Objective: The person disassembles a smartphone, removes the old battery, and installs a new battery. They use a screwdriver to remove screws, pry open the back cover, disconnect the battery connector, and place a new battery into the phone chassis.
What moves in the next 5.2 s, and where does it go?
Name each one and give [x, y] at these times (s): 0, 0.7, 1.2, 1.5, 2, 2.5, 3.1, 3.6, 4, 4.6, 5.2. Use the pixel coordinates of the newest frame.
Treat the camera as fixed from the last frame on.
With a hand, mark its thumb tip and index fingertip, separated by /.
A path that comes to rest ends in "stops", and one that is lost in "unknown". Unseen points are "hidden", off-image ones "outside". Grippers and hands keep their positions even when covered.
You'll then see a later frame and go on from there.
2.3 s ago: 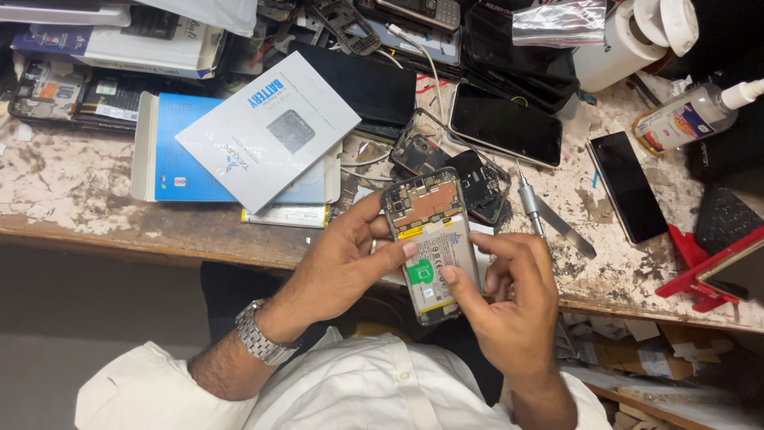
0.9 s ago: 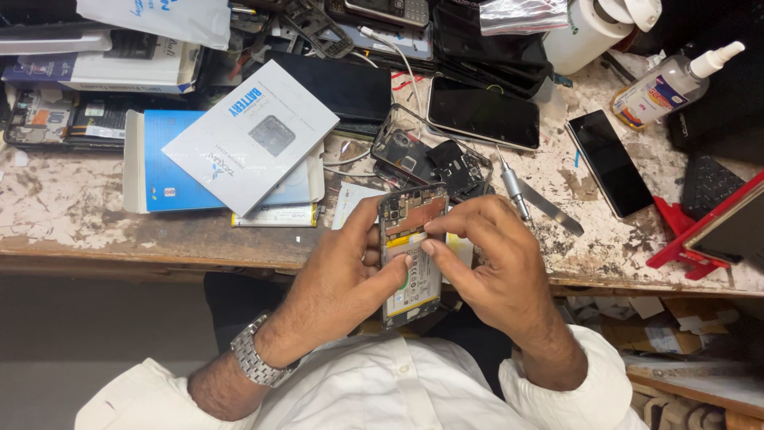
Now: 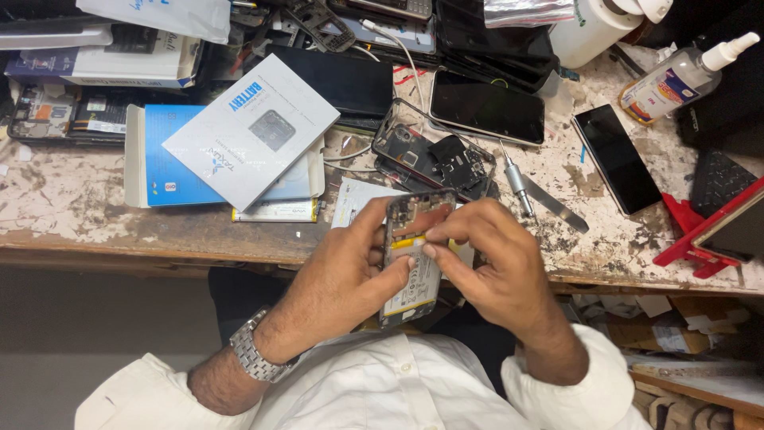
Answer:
Vivo smartphone with exposed battery: [415, 257] [415, 263] [412, 250] [417, 241] [418, 243] [416, 240] [411, 244] stops
left hand: [408, 265]/[405, 202] [404, 271]/[405, 204] [402, 259]/[395, 199] [415, 256]/[399, 202] [415, 262]/[396, 207] [409, 263]/[389, 207] [410, 270]/[388, 210] [410, 273]/[389, 216] stops
right hand: [427, 252]/[432, 232] [433, 257]/[434, 245] [451, 238]/[470, 208] [427, 237]/[450, 219] [453, 224]/[462, 219] [424, 240]/[448, 223] [428, 248]/[431, 222] [435, 247]/[429, 223] [427, 243]/[435, 230] stops

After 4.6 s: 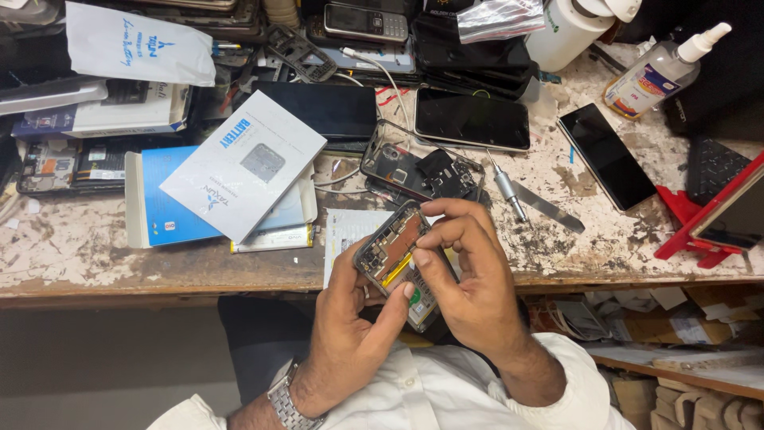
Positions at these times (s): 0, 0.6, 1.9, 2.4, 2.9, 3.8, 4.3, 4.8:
right hand: [419, 255]/[422, 245] [416, 259]/[421, 248] [425, 263]/[420, 221] [425, 264]/[421, 232] [423, 263]/[420, 234] [431, 261]/[425, 231] [427, 258]/[424, 229] [428, 253]/[424, 224]

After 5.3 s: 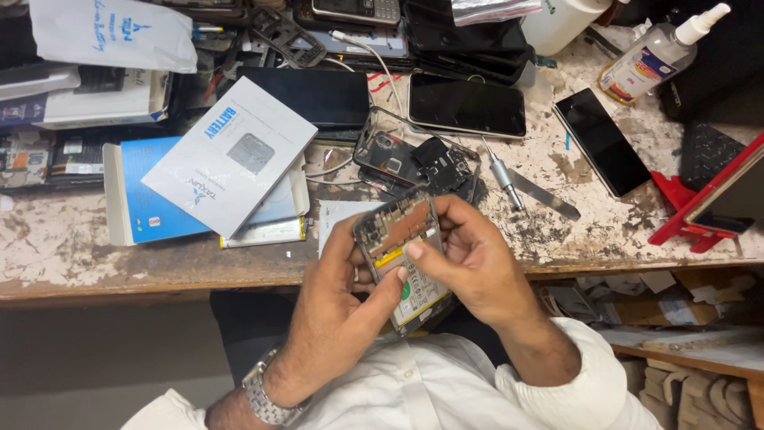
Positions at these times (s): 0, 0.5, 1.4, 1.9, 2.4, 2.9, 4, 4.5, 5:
Vivo smartphone with exposed battery: [406, 259] [406, 257] [385, 216] [310, 205] [366, 209] [383, 214] [400, 198] [440, 196] [440, 196]
left hand: [402, 275]/[389, 219] [403, 277]/[388, 219] [342, 248]/[362, 176] [312, 233]/[337, 146] [395, 253]/[348, 156] [413, 259]/[369, 167] [433, 255]/[368, 150] [454, 258]/[401, 151] [455, 258]/[402, 153]
right hand: [414, 250]/[409, 216] [428, 240]/[414, 213] [441, 256]/[414, 232] [429, 298]/[429, 263] unknown

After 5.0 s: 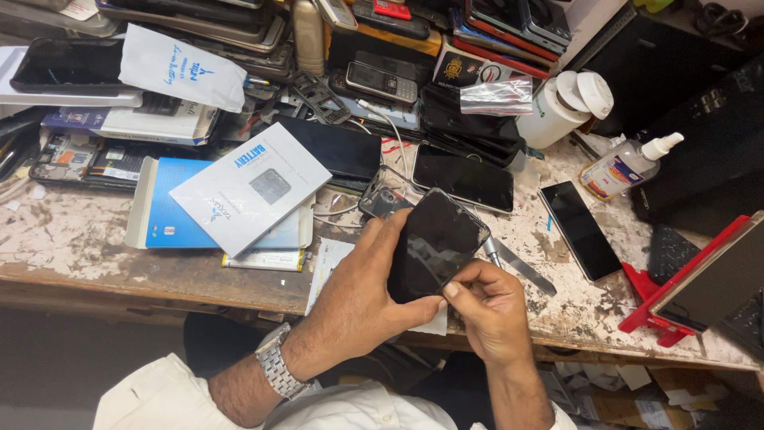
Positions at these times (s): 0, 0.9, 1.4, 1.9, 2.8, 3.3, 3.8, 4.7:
Vivo smartphone with exposed battery: [431, 251] [422, 244] [410, 256] [404, 253] [370, 237] [353, 229] [360, 225] [290, 224]
left hand: [437, 307]/[403, 207] [434, 301]/[394, 198] [376, 277]/[381, 211] [372, 278]/[375, 207] [340, 274]/[330, 212] [357, 236]/[343, 193] [367, 291]/[338, 213] [239, 193]/[332, 188]
right hand: [451, 286]/[453, 283] [446, 277]/[445, 273] [448, 269]/[440, 262] [443, 268]/[432, 259] unknown

